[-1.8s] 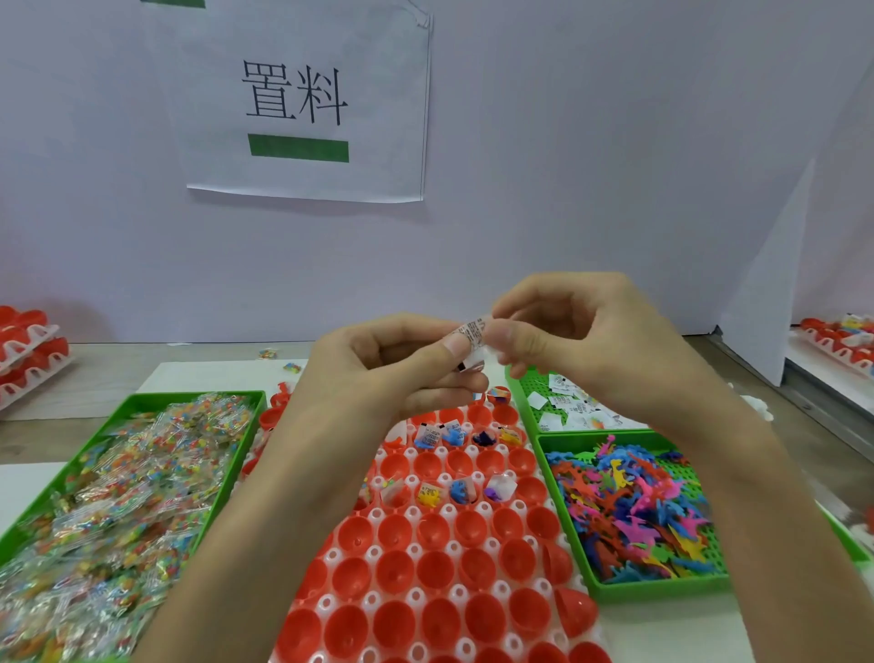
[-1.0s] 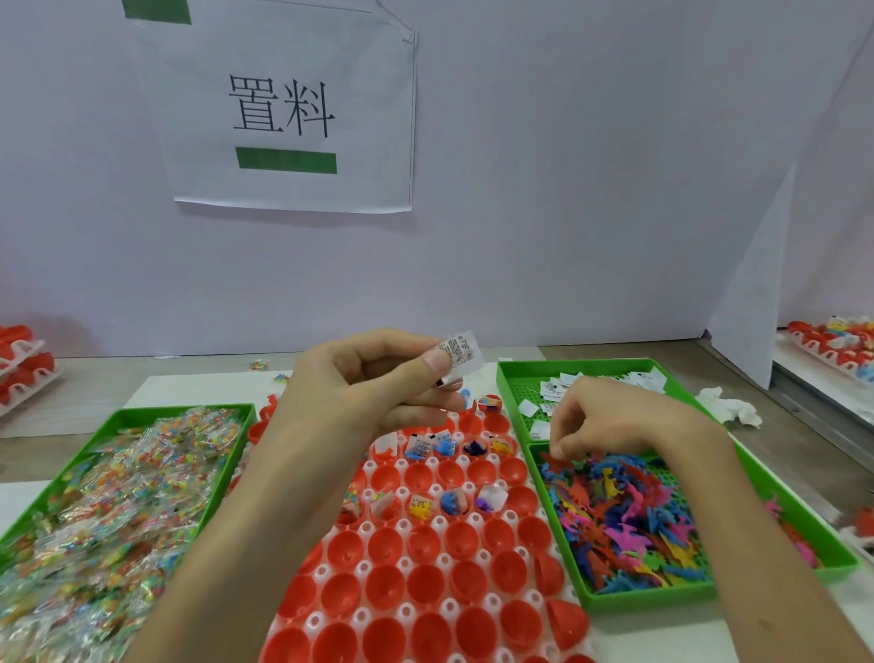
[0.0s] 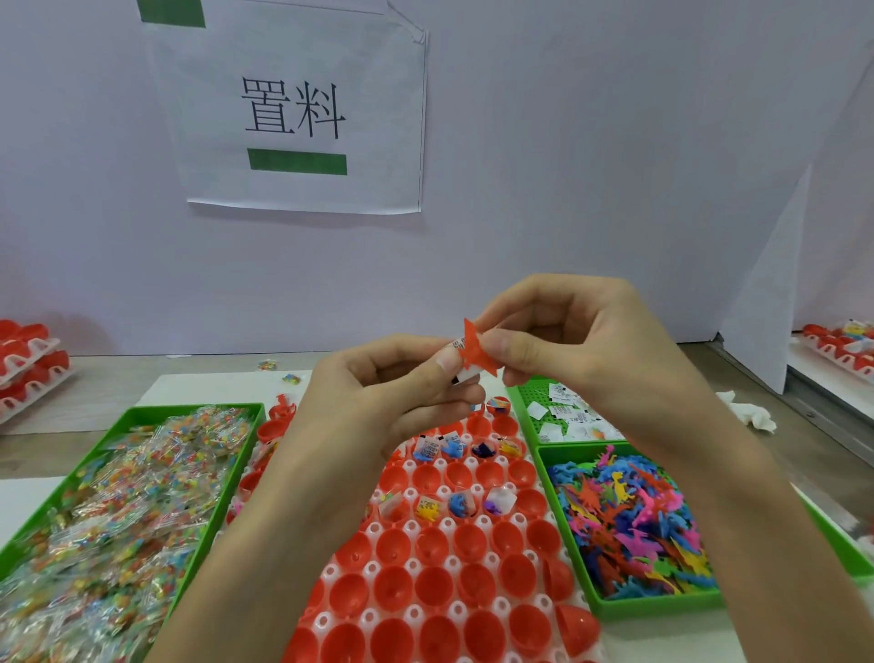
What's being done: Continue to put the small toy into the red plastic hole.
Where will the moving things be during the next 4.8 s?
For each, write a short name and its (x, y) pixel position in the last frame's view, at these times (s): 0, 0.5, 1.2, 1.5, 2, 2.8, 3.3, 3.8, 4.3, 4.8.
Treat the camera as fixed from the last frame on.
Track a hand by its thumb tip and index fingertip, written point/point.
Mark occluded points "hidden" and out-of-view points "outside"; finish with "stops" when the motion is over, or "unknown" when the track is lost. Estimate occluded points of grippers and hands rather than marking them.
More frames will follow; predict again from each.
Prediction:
small white printed sachet: (463, 366) (464, 359) (472, 400) (497, 435) hidden hidden hidden hidden hidden hidden
red plastic toy figure: (477, 350) (472, 348) (483, 388) (506, 428) (528, 486) (525, 500) stops
left hand: (458, 354)/(477, 349) (456, 353)/(478, 344) (473, 407)/(468, 402) (491, 436)/(498, 433) (476, 410)/(484, 414) (462, 396)/(473, 407) (461, 396)/(474, 408) (465, 398)/(477, 402) (426, 367)/(440, 375) (184, 508)/(187, 479)
right hand: (482, 343)/(476, 332) (476, 337)/(474, 324) (478, 411)/(486, 395) (502, 445)/(513, 428) (532, 499)/(536, 486) (522, 505)/(528, 504) (531, 498)/(533, 505) (526, 503)/(529, 494) (530, 427)/(537, 436) (606, 418)/(608, 402)

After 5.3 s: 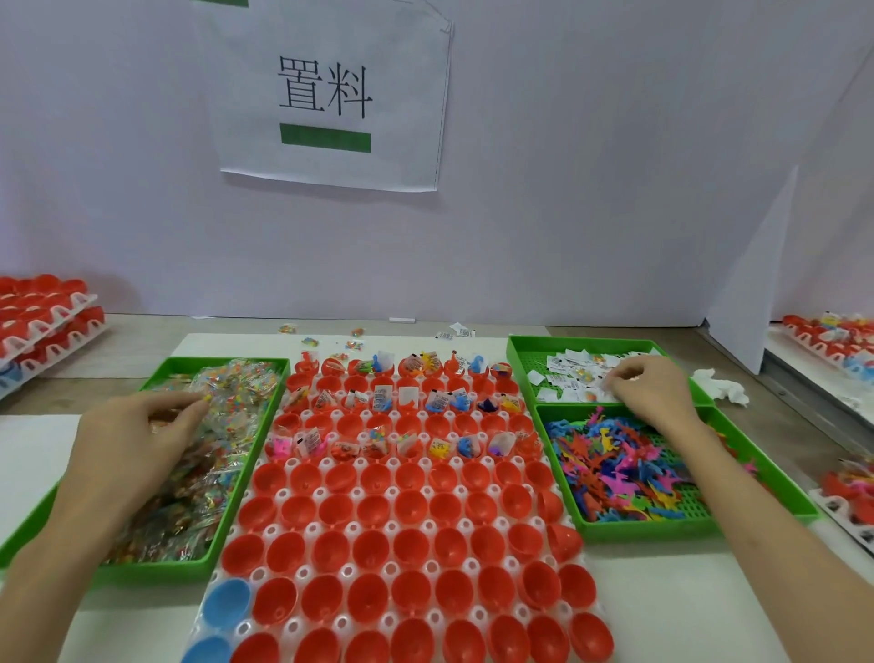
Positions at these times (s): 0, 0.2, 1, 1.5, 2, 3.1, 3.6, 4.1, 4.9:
clear packet of colorful candy: (205, 401) (214, 395) (394, 436) hidden hidden hidden hidden hidden hidden
small white printed sachet: (608, 379) (607, 369) (408, 452) (400, 461) (349, 426) hidden hidden hidden (303, 433)
left hand: (203, 402)/(203, 399) (208, 392)/(209, 384) (388, 446)/(407, 422) (405, 466)/(424, 444) (347, 433)/(358, 415) unknown
right hand: (603, 379)/(600, 383) (607, 364)/(608, 364) (426, 455)/(426, 435) (412, 471)/(418, 449) (565, 465)/(559, 455) unknown

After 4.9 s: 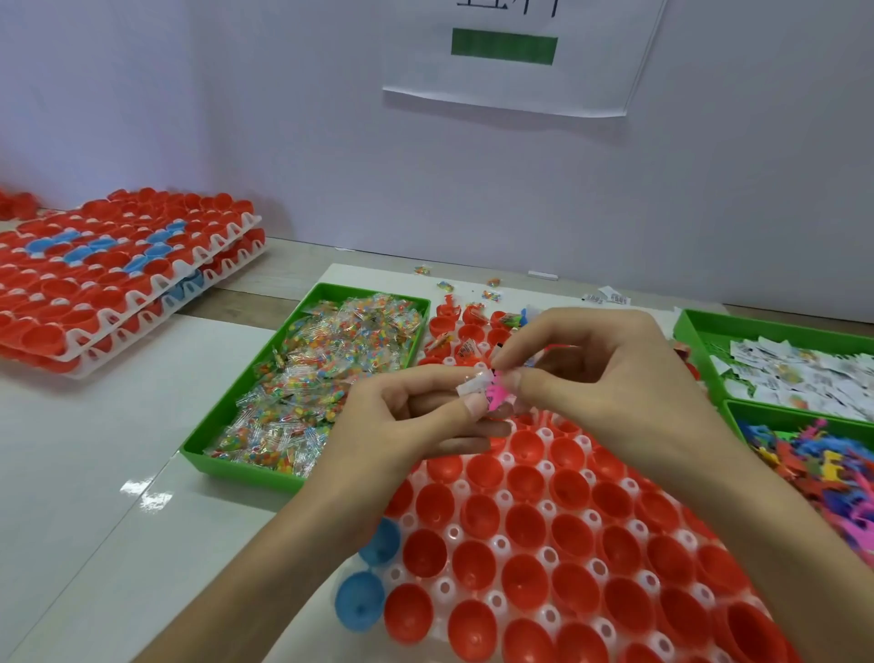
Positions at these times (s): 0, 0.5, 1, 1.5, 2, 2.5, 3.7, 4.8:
small white printed sachet: (477, 385) (474, 378) (480, 389) (479, 378) (467, 367) (418, 407) (414, 426) (414, 426)
pink plastic toy figure: (498, 395) (492, 390) (490, 391) (476, 389) (463, 376) (419, 407) hidden hidden
left hand: (481, 400)/(493, 378) (484, 393)/(487, 364) (483, 401)/(498, 369) (470, 393)/(492, 366) (463, 380)/(465, 366) (392, 396)/(403, 380) (366, 368)/(373, 364) (330, 350)/(345, 352)
right hand: (498, 377)/(494, 370) (500, 377)/(507, 379) (493, 377)/(497, 383) (480, 381)/(488, 354) (474, 375)/(471, 365) (420, 392)/(417, 400) (411, 399)/(412, 402) (782, 363)/(778, 353)

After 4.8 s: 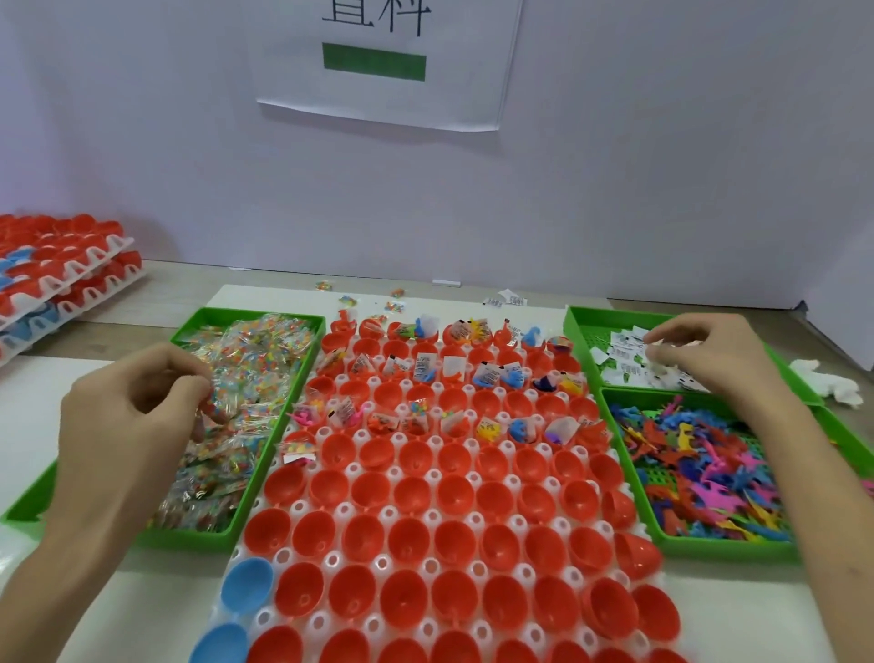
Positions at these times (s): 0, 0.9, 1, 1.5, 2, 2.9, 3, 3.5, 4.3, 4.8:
clear packet of colorful candy: (212, 407) (310, 405) (329, 407) (351, 417) (368, 403) hidden hidden hidden hidden hidden
small white printed sachet: (646, 351) (571, 295) (521, 305) (357, 430) (347, 419) (364, 458) (358, 449) (342, 423) (313, 399) (331, 408)
orange-red plastic toy figure: hidden hidden hidden hidden hidden hidden hidden hidden (603, 405) (347, 427)
left hand: (189, 382)/(213, 382) (300, 403)/(304, 396) (304, 410)/(319, 398) (368, 443)/(359, 414) (350, 442)/(338, 434) (364, 476)/(369, 439) (358, 471)/(361, 431) (336, 440)/(341, 403) (308, 416)/(315, 387) (346, 436)/(339, 401)
right hand: (645, 350)/(641, 340) (577, 286)/(575, 283) (526, 305)/(527, 286) (350, 419)/(365, 417) (345, 412)/(362, 389) (404, 413)/(404, 426) (477, 351)/(480, 376) (644, 438)/(636, 420) (595, 397)/(588, 393) (346, 431)/(348, 416)

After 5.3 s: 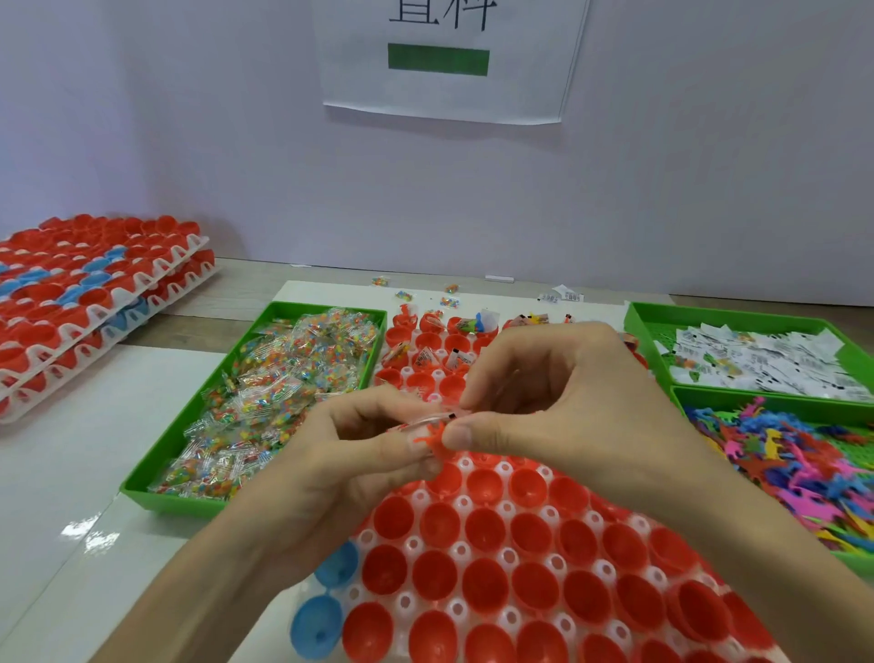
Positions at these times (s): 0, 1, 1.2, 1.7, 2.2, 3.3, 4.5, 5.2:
small white printed sachet: (432, 420) (442, 406) (443, 400) (439, 404) (440, 404) hidden hidden hidden
orange-red plastic toy figure: (436, 439) (439, 430) (442, 422) (442, 425) (439, 417) (406, 442) hidden (409, 441)
left hand: (434, 469)/(434, 427) (450, 440)/(448, 404) (440, 432)/(449, 396) (455, 432)/(443, 394) (384, 401)/(396, 372) (321, 358)/(330, 355) (321, 358)/(329, 360) (335, 399)/(344, 375)
right hand: (435, 440)/(462, 416) (447, 418)/(458, 389) (451, 410)/(452, 390) (447, 407)/(452, 407) (443, 416)/(445, 413) (401, 423)/(392, 425) (390, 431)/(378, 435) (600, 286)/(589, 283)

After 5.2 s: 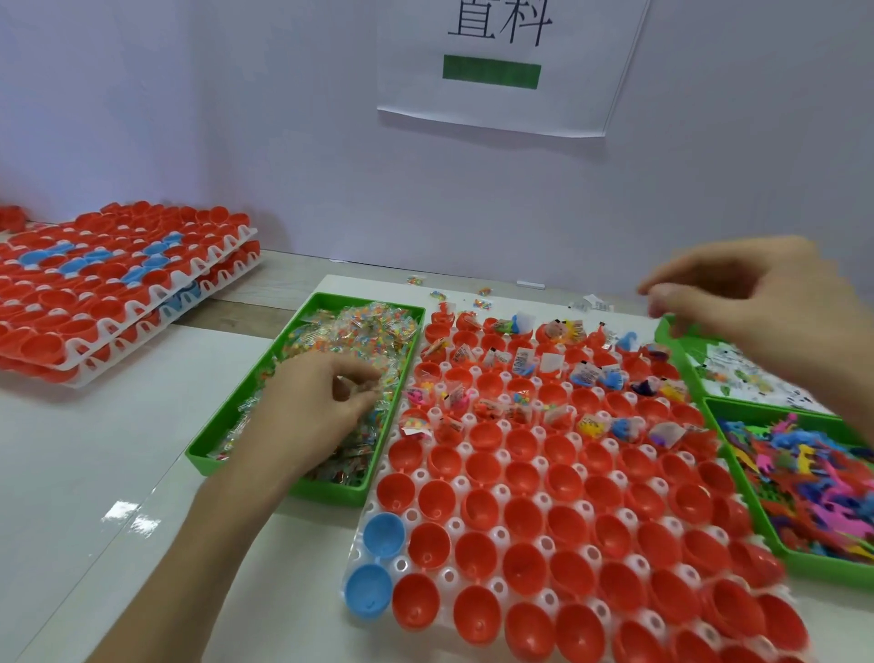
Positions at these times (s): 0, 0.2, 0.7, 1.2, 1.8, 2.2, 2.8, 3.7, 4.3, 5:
clear packet of colorful candy: hidden hidden (365, 346) (405, 360) (446, 373) (449, 369) (483, 395) (504, 397) hidden hidden
small white printed sachet: hidden hidden hidden hidden (804, 363) (790, 347) (611, 327) (500, 400) (492, 404) (478, 402)
left hand: (378, 387)/(387, 365) (375, 392)/(382, 387) (356, 343)/(346, 338) (396, 357)/(382, 346) (437, 392)/(440, 364) (441, 387)/(440, 361) (475, 414)/(475, 388) (528, 435)/(507, 398) (491, 431)/(480, 412) (459, 417)/(474, 412)
right hand: (646, 292)/(637, 290) (771, 301)/(762, 305) (751, 395)/(743, 377) (786, 402)/(792, 387) (796, 364)/(806, 362) (787, 345)/(786, 342) (613, 318)/(623, 314) (498, 402)/(510, 391) (730, 363)/(741, 363) (747, 419)/(754, 430)

